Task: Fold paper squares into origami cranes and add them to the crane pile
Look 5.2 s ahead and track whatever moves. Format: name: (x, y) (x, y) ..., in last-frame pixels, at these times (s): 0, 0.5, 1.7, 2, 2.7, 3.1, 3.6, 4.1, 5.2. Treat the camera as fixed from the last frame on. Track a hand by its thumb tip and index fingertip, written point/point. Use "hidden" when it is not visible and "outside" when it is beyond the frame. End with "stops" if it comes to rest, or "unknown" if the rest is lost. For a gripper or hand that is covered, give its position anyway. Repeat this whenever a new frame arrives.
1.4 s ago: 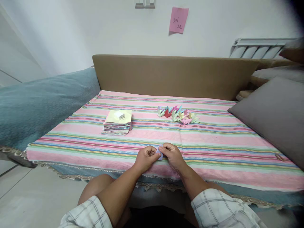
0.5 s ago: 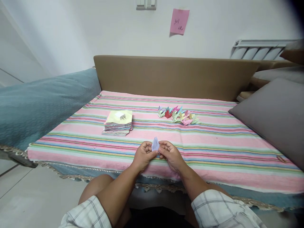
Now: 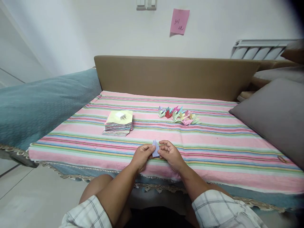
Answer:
lavender origami paper: (156, 149) (154, 151) (157, 154) (158, 156) (157, 157) (158, 157) (157, 158) (157, 157) (154, 154)
left hand: (156, 147)/(156, 149) (155, 147)/(152, 151) (158, 152)/(157, 155) (158, 154)/(158, 157) (157, 156)/(158, 159) (159, 156)/(159, 159) (160, 157)/(159, 158) (161, 157)/(160, 158) (158, 151)/(155, 155)
right hand: (158, 151)/(159, 144) (155, 153)/(155, 150) (160, 149)/(158, 148) (160, 151)/(158, 149) (159, 152)/(158, 149) (160, 152)/(158, 146) (161, 153)/(160, 151) (162, 154)/(160, 155) (161, 152)/(157, 153)

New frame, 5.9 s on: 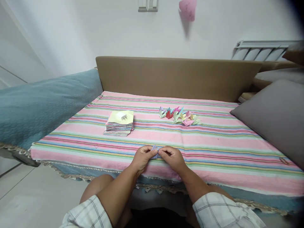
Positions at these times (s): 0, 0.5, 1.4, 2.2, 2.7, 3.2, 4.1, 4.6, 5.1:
lavender origami paper: (155, 152) (156, 152) (154, 152) (154, 153) (154, 153) (159, 145) (160, 146) (157, 147) (159, 149)
left hand: (158, 151)/(157, 151) (159, 152)/(158, 152) (159, 150)/(157, 152) (156, 147)/(152, 151) (156, 147)/(153, 152) (158, 148)/(153, 149) (157, 149)/(156, 150) (155, 145)/(154, 149) (152, 146)/(156, 149)
right hand: (159, 152)/(158, 152) (160, 152)/(160, 153) (158, 153)/(159, 154) (154, 156)/(158, 160) (154, 155)/(157, 160) (159, 150)/(157, 150) stops

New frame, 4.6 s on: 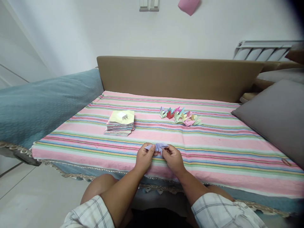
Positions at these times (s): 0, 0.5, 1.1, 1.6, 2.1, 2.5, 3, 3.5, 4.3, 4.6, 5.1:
left hand: (156, 145)/(155, 149) (153, 146)/(157, 149) (159, 148)/(155, 151) (159, 148)/(155, 151) (161, 152)/(156, 153) (161, 151)/(157, 153) (163, 153)/(158, 154) (159, 149)/(154, 152) (158, 149)/(154, 150) (157, 148)/(153, 150) (160, 152)/(160, 151)

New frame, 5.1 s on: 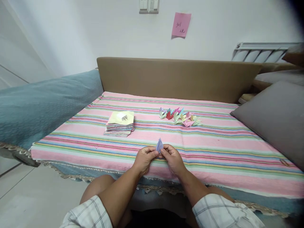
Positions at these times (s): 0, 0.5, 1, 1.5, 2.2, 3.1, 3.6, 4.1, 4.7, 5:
lavender origami paper: (159, 146) (158, 149) (159, 149) (161, 148) (161, 148) (158, 152) (159, 152) (158, 154) stops
left hand: (159, 153)/(159, 151) (159, 152)/(156, 152) (159, 152)/(156, 153) (159, 153)/(156, 149) (160, 154)/(157, 155) (156, 152)/(157, 146) (156, 152)/(157, 149) (156, 154)/(155, 154) stops
right hand: (161, 149)/(160, 149) (160, 151)/(159, 150) (158, 156)/(158, 151) (161, 152)/(159, 151) (160, 152)/(158, 151) (158, 154)/(158, 156) (158, 154)/(158, 156) (157, 156)/(158, 159) stops

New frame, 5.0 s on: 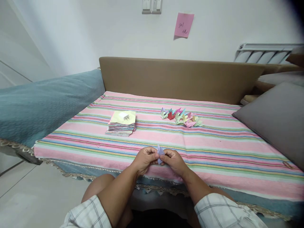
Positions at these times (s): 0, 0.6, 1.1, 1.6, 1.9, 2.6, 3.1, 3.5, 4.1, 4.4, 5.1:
left hand: (160, 155)/(156, 155) (158, 152)/(157, 157) (159, 153)/(155, 156) (157, 152)/(155, 155) (160, 155)/(156, 155) (159, 154)/(155, 156) (158, 150)/(155, 156) (159, 151)/(157, 153) (158, 150)/(157, 153) (162, 155)/(159, 153) (157, 147)/(155, 150)

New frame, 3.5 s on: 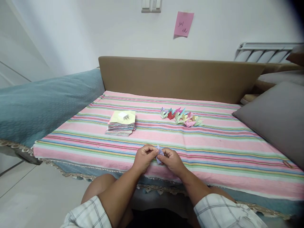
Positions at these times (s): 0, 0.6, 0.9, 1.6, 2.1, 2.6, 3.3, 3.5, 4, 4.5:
left hand: (159, 150)/(157, 153) (158, 150)/(157, 153) (162, 155)/(159, 152) (157, 147)/(155, 150) (164, 157)/(159, 156) (164, 155)/(159, 154) (160, 150)/(162, 153) (160, 151)/(161, 154) (161, 156)/(161, 158) (162, 157)/(160, 160)
right hand: (157, 155)/(159, 157) (157, 156)/(159, 158) (157, 157)/(159, 159) (156, 156)/(158, 158) (161, 152)/(161, 154) (160, 152)/(161, 154) (162, 151)/(162, 151) (162, 153)/(162, 150) (162, 155)/(159, 146) (162, 157)/(162, 154)

